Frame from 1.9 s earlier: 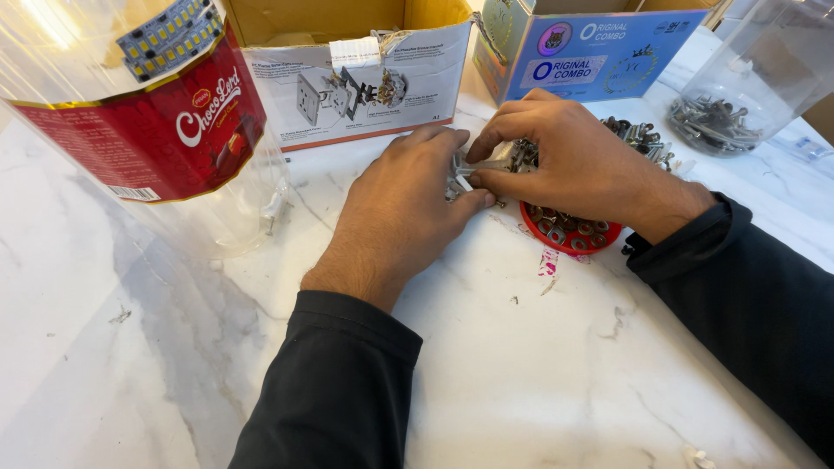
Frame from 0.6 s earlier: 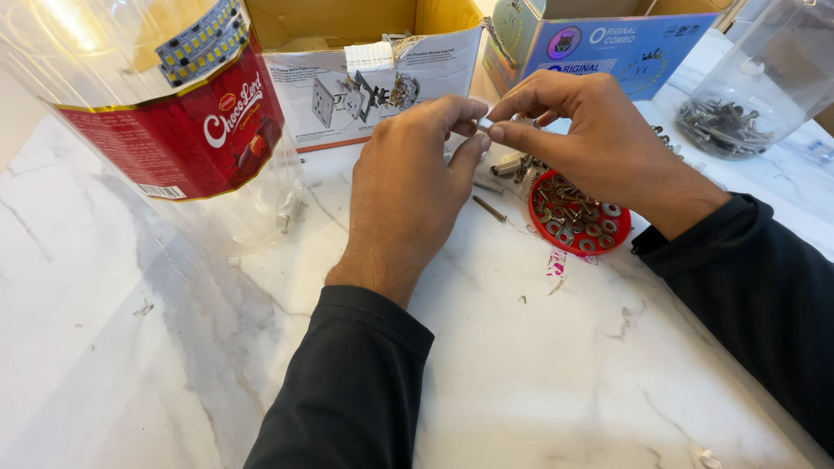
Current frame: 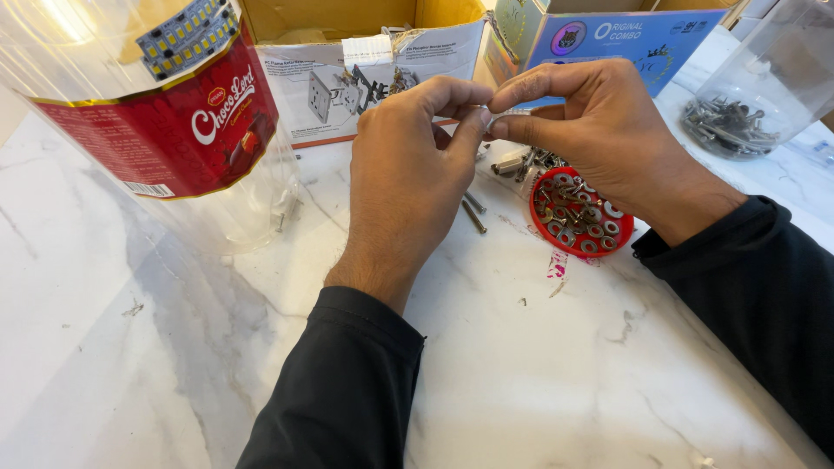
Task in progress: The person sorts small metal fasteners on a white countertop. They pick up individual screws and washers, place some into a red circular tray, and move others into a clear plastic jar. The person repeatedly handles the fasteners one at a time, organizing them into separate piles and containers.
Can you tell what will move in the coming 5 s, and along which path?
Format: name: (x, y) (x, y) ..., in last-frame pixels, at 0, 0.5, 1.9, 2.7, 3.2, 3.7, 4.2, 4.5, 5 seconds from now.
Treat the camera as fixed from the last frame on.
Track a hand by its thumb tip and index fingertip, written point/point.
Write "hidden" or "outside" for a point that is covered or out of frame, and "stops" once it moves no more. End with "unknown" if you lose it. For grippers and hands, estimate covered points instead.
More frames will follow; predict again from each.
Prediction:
white plastic wall plug: (487, 113) (492, 90) hidden hidden outside (385, 7) hidden hidden hidden
bunch of white wall plugs and screws: (472, 205) (472, 205) (472, 205) (472, 205) (472, 205) (472, 205) (472, 205) (457, 197) (491, 169)
left hand: (483, 109)/(485, 94) (421, 45)/(424, 17) (510, 101)/(520, 54) (494, 86)/(497, 82) (388, 51)/outside (408, 66)/(385, 14) (448, 128)/(415, 96) (521, 236)/(457, 140) (514, 190)/(481, 124)
right hand: (499, 127)/(489, 112) (506, 94)/(500, 78) (532, 68)/(527, 61) (524, 80)/(515, 69) (524, 80)/(515, 64) (528, 75)/(520, 62) (522, 82)/(520, 75) (538, 78)/(539, 71) (561, 111)/(566, 94)

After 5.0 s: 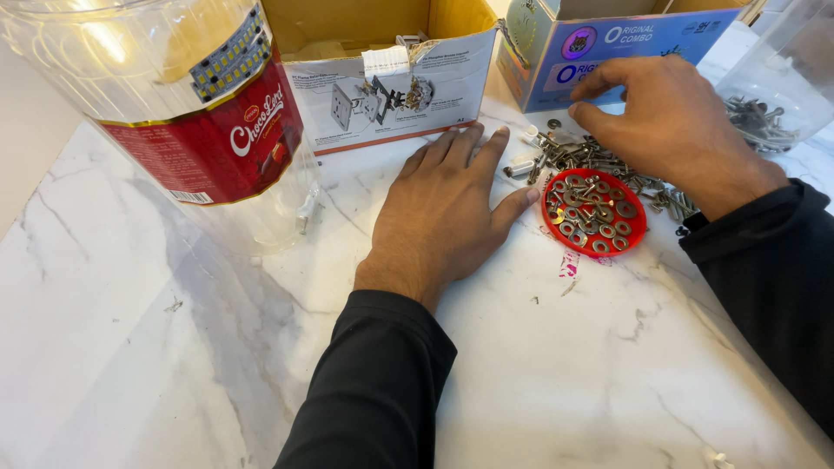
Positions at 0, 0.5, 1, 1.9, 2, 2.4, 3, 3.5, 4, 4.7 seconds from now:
bunch of white wall plugs and screws: (504, 174) (535, 147) (564, 120) hidden hidden hidden hidden hidden (534, 138) (534, 138)
small metal fastener with washer: hidden hidden hidden hidden hidden hidden hidden hidden (572, 67) (549, 70)
left hand: (530, 193)/(496, 128) (577, 139)/(563, 103) (534, 111)/(549, 80) (561, 117)/(565, 116) (569, 113)/(573, 102) (582, 117)/(584, 97) (574, 115)/(575, 103) (572, 100)/(579, 91) (561, 67)/(557, 54) (538, 63)/(537, 50)
right hand: (576, 112)/(581, 94) (597, 118)/(585, 102) (619, 107)/(608, 91) (600, 115)/(599, 97) (603, 115)/(602, 95) (606, 123)/(611, 96) (603, 108)/(607, 92) (610, 75)/(614, 63) (599, 65)/(605, 43) (572, 73)/(582, 53)

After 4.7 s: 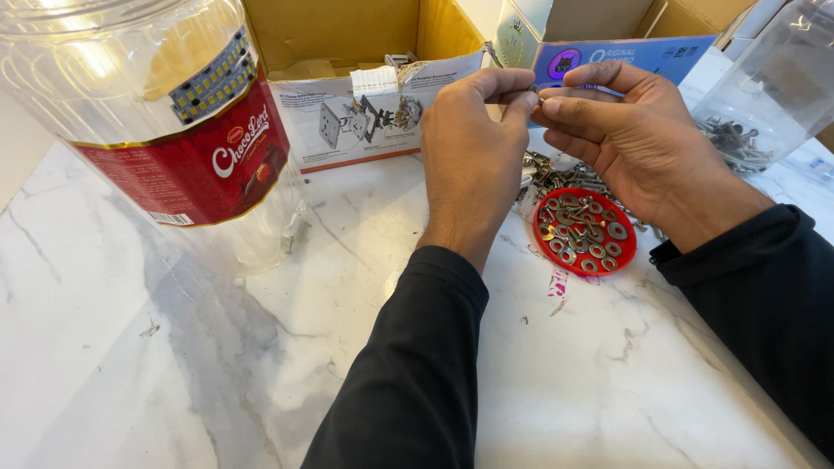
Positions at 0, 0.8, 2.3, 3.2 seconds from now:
small metal fastener with washer: (537, 96) (532, 102) (563, 71) hidden
left hand: (526, 90)/(525, 77) (519, 92)/(519, 88) (556, 77)/(557, 55) (429, 29)/(426, 15)
right hand: (559, 100)/(568, 81) (556, 102)/(563, 86) (580, 75)/(590, 66) (556, 91)/(557, 80)

